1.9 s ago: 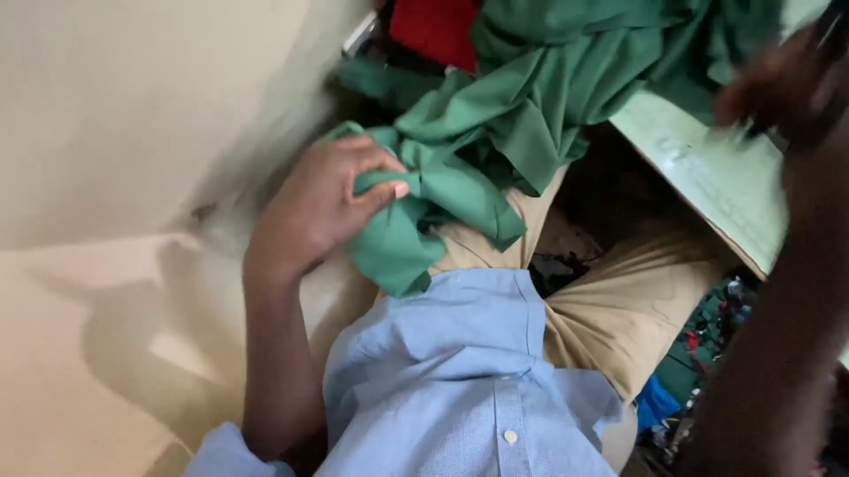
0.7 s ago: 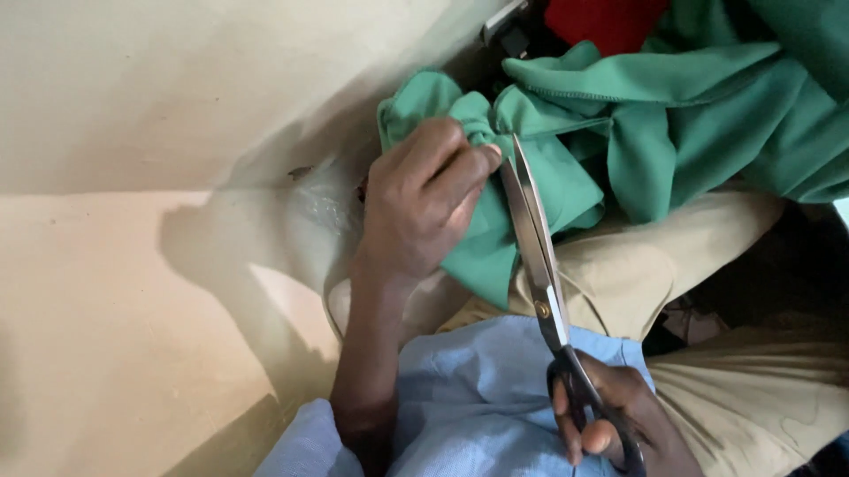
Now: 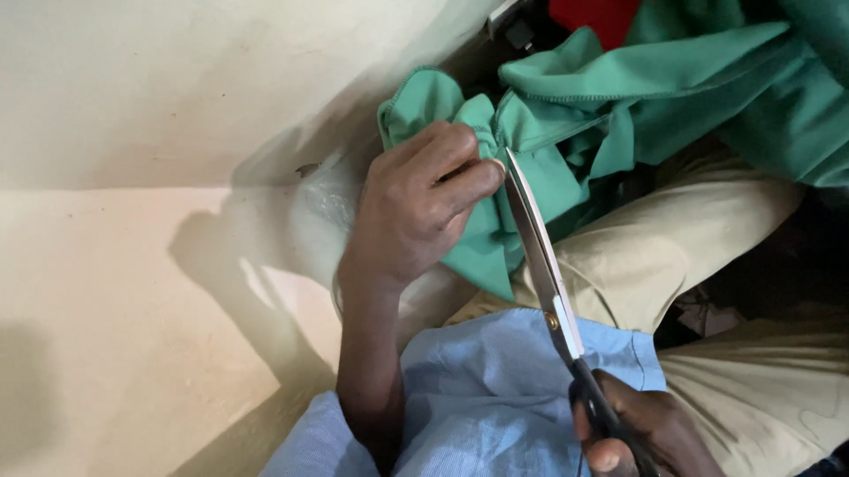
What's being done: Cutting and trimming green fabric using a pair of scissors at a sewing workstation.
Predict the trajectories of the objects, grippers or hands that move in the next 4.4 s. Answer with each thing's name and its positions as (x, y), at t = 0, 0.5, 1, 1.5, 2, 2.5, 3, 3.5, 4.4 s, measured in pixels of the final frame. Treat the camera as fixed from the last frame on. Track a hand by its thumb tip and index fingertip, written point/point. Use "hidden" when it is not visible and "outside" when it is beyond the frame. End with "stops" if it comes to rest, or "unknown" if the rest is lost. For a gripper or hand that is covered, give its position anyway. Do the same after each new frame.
green fabric garment: (624, 99) (599, 110) (589, 113) (571, 84) (569, 75) (570, 91) (605, 98) (706, 88) (743, 93)
large black-handled scissors: (556, 319) (605, 325) (575, 299) (538, 255) (565, 266) (596, 257) (623, 281) (602, 287) (589, 306)
left hand: (483, 148)/(481, 178) (465, 137)/(458, 133) (478, 157)/(466, 133) (420, 137)/(426, 142) (430, 128)/(429, 161) (440, 135)/(443, 158) (490, 183)/(485, 149) (511, 161)/(520, 138) (507, 161)/(512, 160)
right hand: (594, 435)/(584, 441) (644, 434)/(631, 451) (592, 398)/(597, 416) (577, 361)/(575, 354) (606, 381)/(610, 365) (632, 372)/(660, 357) (646, 382)/(640, 381) (629, 373)/(602, 392) (613, 409)/(596, 416)

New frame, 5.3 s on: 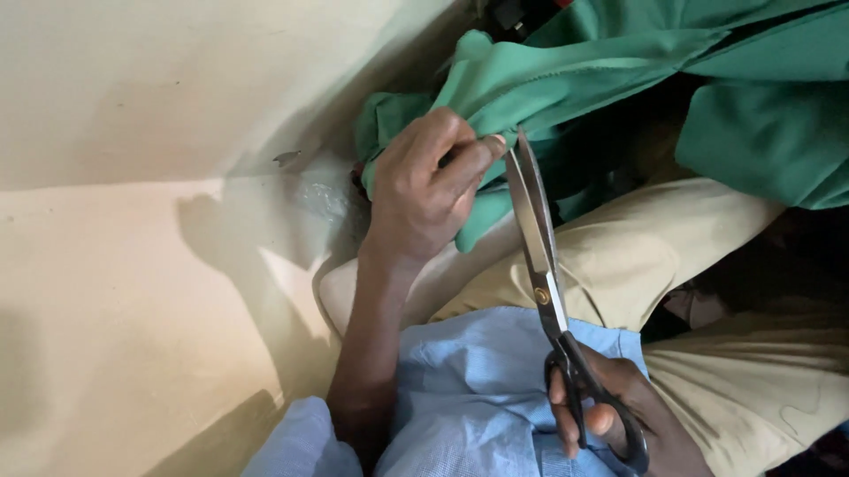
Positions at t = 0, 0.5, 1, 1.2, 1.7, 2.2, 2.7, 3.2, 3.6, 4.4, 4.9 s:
green fabric garment: (624, 73) (611, 73) (629, 60) (612, 49) (616, 44) (620, 44) (626, 38) (581, 65) (574, 70) (771, 170) (750, 146)
large black-handled scissors: (544, 294) (548, 296) (569, 267) (576, 254) (581, 248) (573, 247) (556, 247) (582, 235) (585, 242) (631, 344) (612, 331)
left hand: (496, 132)/(479, 154) (498, 135)/(484, 149) (472, 126)/(499, 130) (497, 132)/(495, 115) (502, 103)/(508, 114) (487, 92)/(481, 108) (499, 92)/(484, 66) (439, 102)/(458, 125) (441, 105)/(456, 123) (569, 228)/(554, 200) (604, 162)/(608, 143)
right hand: (596, 411)/(552, 403) (563, 403)/(562, 407) (599, 377)/(573, 368) (606, 358)/(596, 357) (626, 359)/(602, 359) (607, 360)/(586, 357) (591, 359)/(568, 353) (602, 360)/(613, 337) (617, 350)/(625, 344) (648, 462)/(615, 448) (648, 461)/(583, 432)

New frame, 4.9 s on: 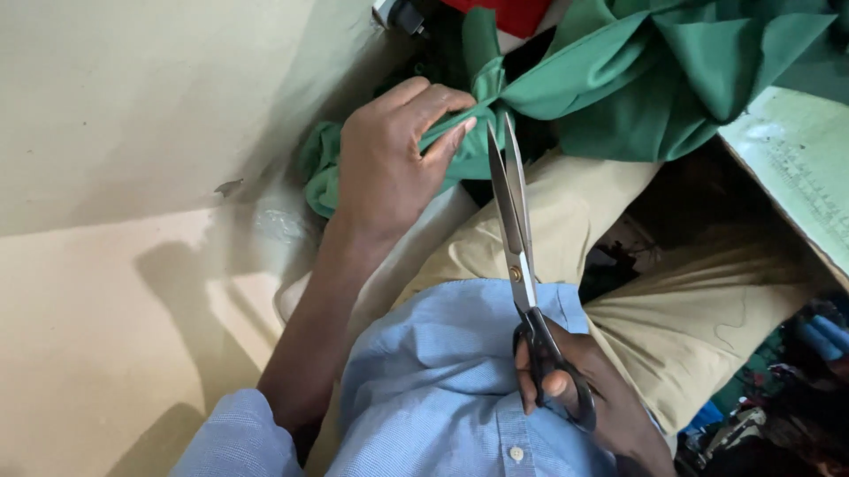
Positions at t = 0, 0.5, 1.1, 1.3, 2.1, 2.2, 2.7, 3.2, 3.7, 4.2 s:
green fabric garment: (584, 82) (568, 77) (580, 69) (576, 65) (560, 52) (565, 51) (561, 63) (581, 101) (783, 104) (647, 123)
large black-handled scissors: (517, 273) (518, 268) (511, 278) (516, 286) (542, 259) (557, 259) (582, 244) (645, 268) (762, 336) (737, 295)
left hand: (476, 122)/(472, 103) (465, 103)/(476, 111) (476, 120)/(477, 107) (460, 106)/(467, 104) (442, 93)/(443, 104) (450, 95)/(450, 101) (453, 99)/(458, 114) (526, 124)/(527, 97) (708, 174)/(639, 189) (503, 198)/(491, 191)
right hand: (552, 375)/(517, 375) (544, 371)/(519, 368) (524, 377)/(514, 389) (536, 384)/(523, 391) (573, 372)/(565, 362) (581, 358)/(573, 349) (604, 354)/(614, 348) (656, 374)/(643, 379) (762, 456)/(687, 421) (727, 400)/(667, 385)

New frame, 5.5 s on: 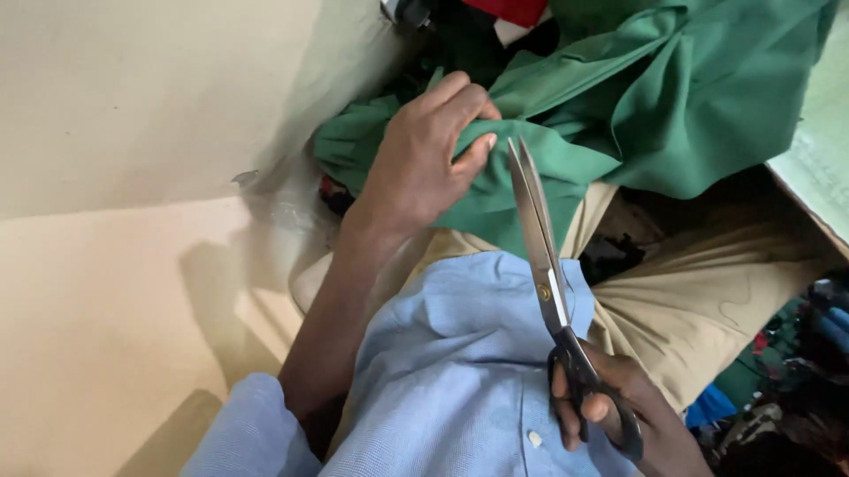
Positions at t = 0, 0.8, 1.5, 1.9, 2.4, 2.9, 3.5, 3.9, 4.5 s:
green fabric garment: (590, 106) (576, 81) (556, 100) (598, 86) (599, 56) (612, 41) (668, 57) (698, 40) (706, 24)
large black-handled scissors: (547, 291) (551, 275) (538, 268) (568, 246) (607, 215) (656, 234) (666, 228) (663, 211) (657, 211)
left hand: (490, 139)/(487, 128) (495, 115)/(490, 130) (473, 91)/(501, 83) (479, 98)/(493, 96) (506, 69)/(493, 98) (514, 72)/(512, 73) (632, 75)/(638, 49) (641, 35)/(646, 40) (657, 22)/(626, 65)
right hand: (587, 388)/(555, 397) (556, 384)/(556, 380) (552, 358)/(562, 372) (591, 345)/(575, 345) (634, 311)/(636, 310) (673, 320)/(680, 338) (701, 319)/(629, 334) (713, 302)/(642, 318) (688, 294)/(650, 317)

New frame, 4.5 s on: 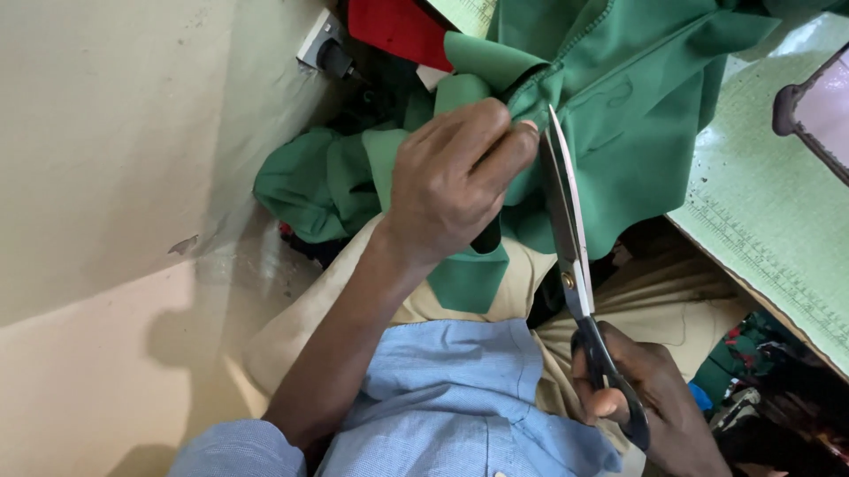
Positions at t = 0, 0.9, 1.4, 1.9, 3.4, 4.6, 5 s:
green fabric garment: (577, 119) (585, 130) (606, 81) (616, 50) outside (616, 211) (551, 179)
large black-handled scissors: (573, 281) (623, 273) (611, 241) (653, 213) hidden hidden hidden
left hand: (529, 117)/(507, 159) (567, 123)/(572, 76) (539, 55)/(543, 69) (548, 38)/(539, 75) outside (162, 323)/(189, 319) (385, 277)/(373, 270)
right hand: (597, 386)/(578, 387) (633, 375)/(612, 384) (618, 336)/(626, 343) (669, 315)/(702, 306) unknown

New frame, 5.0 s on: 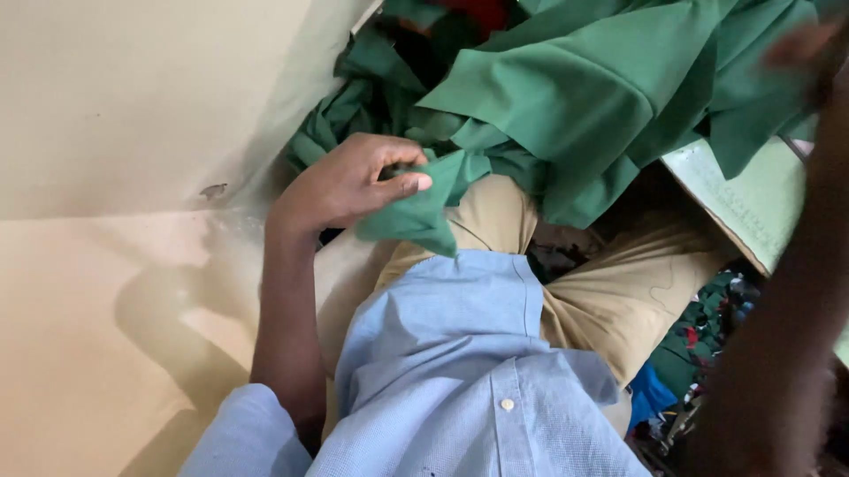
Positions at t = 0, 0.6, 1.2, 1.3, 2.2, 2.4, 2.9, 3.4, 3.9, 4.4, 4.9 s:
green fabric garment: (570, 99) (558, 96) (600, 136) (576, 139) (509, 117) (506, 112) (503, 113) (505, 114) (506, 107) (489, 106) (485, 107)
large black-handled scissors: hidden (640, 21) (843, 222) (832, 251) (464, 267) (469, 262) (476, 264) (484, 264) (482, 240) (495, 243) (496, 246)
left hand: (431, 178)/(415, 181) (460, 158)/(461, 152) (436, 150)/(442, 150) (437, 149)/(438, 151) (406, 130)/(398, 145) (398, 125)/(391, 145) (412, 120)/(399, 143) (399, 126)/(390, 132) (411, 128)/(415, 115) (397, 116)/(404, 132) (394, 117)/(399, 137)

